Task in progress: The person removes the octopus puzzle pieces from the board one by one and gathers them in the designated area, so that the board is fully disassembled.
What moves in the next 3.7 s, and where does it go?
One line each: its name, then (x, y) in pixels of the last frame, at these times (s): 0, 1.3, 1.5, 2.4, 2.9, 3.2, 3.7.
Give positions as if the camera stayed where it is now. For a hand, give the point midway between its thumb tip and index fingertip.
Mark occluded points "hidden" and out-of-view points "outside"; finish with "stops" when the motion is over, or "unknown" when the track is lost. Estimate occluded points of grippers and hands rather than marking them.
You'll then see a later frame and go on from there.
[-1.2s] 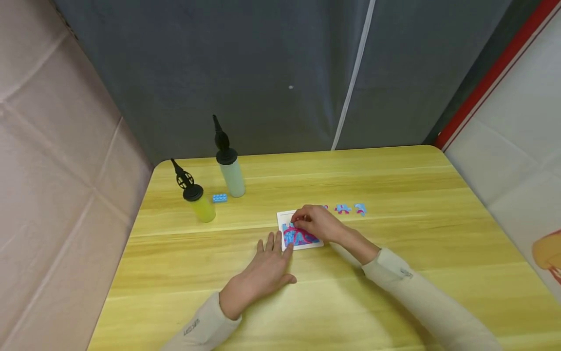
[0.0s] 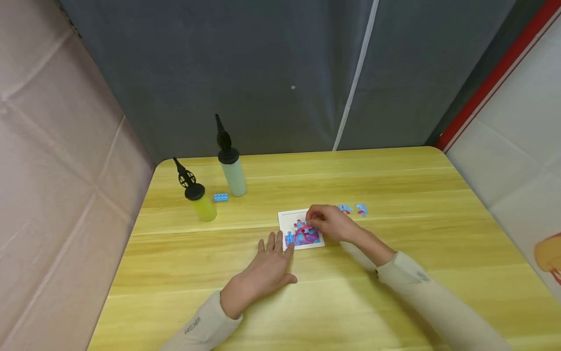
blue puzzle piece with pink tentacle: (302, 225) (328, 225) (330, 224) (329, 228) stops
right hand: (308, 224) (333, 221) (335, 221) (334, 224) (334, 224) (333, 224) (323, 224)

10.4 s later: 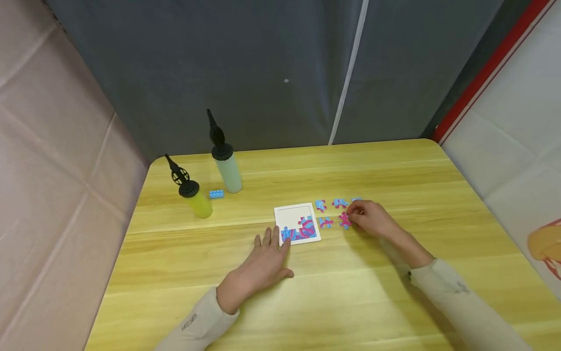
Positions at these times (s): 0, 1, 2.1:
right hand: (350, 218) (338, 218) (301, 222)

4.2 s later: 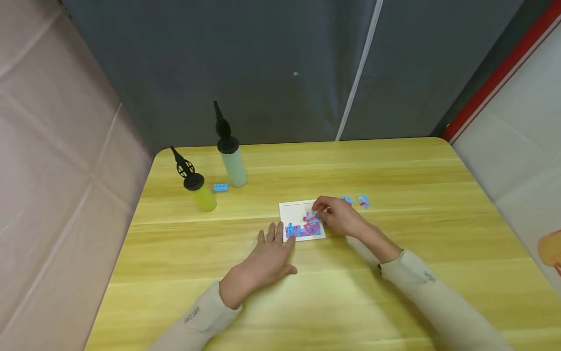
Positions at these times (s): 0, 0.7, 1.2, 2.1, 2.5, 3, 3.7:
blue and pink puzzle piece: (311, 217) (311, 220) (311, 218) (311, 218) (311, 218) (314, 213) (333, 213)
right hand: (315, 215) (316, 218) (314, 215) (313, 216) (313, 215) (317, 210) (339, 209)

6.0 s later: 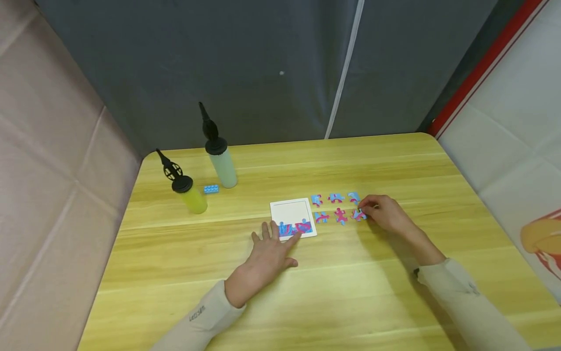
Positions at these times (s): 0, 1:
right hand: (364, 209) (338, 210)

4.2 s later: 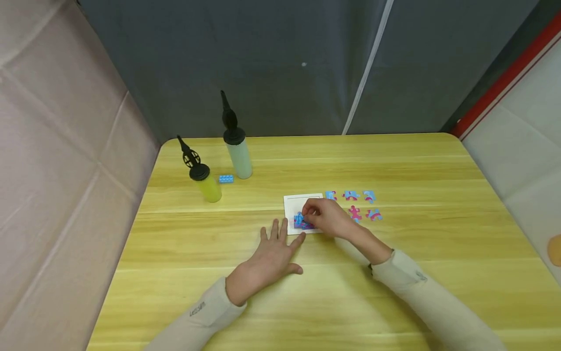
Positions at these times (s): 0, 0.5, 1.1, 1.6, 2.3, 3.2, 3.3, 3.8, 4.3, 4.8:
blue and purple corner puzzle piece: (299, 221) (311, 219) (321, 223) (328, 228) (337, 235) (339, 237) (339, 237) (338, 240) (338, 240) hidden
right hand: (304, 219) (317, 218) (327, 221) (335, 226) (342, 233) (343, 236) (343, 236) (337, 230) (323, 226) (312, 225)

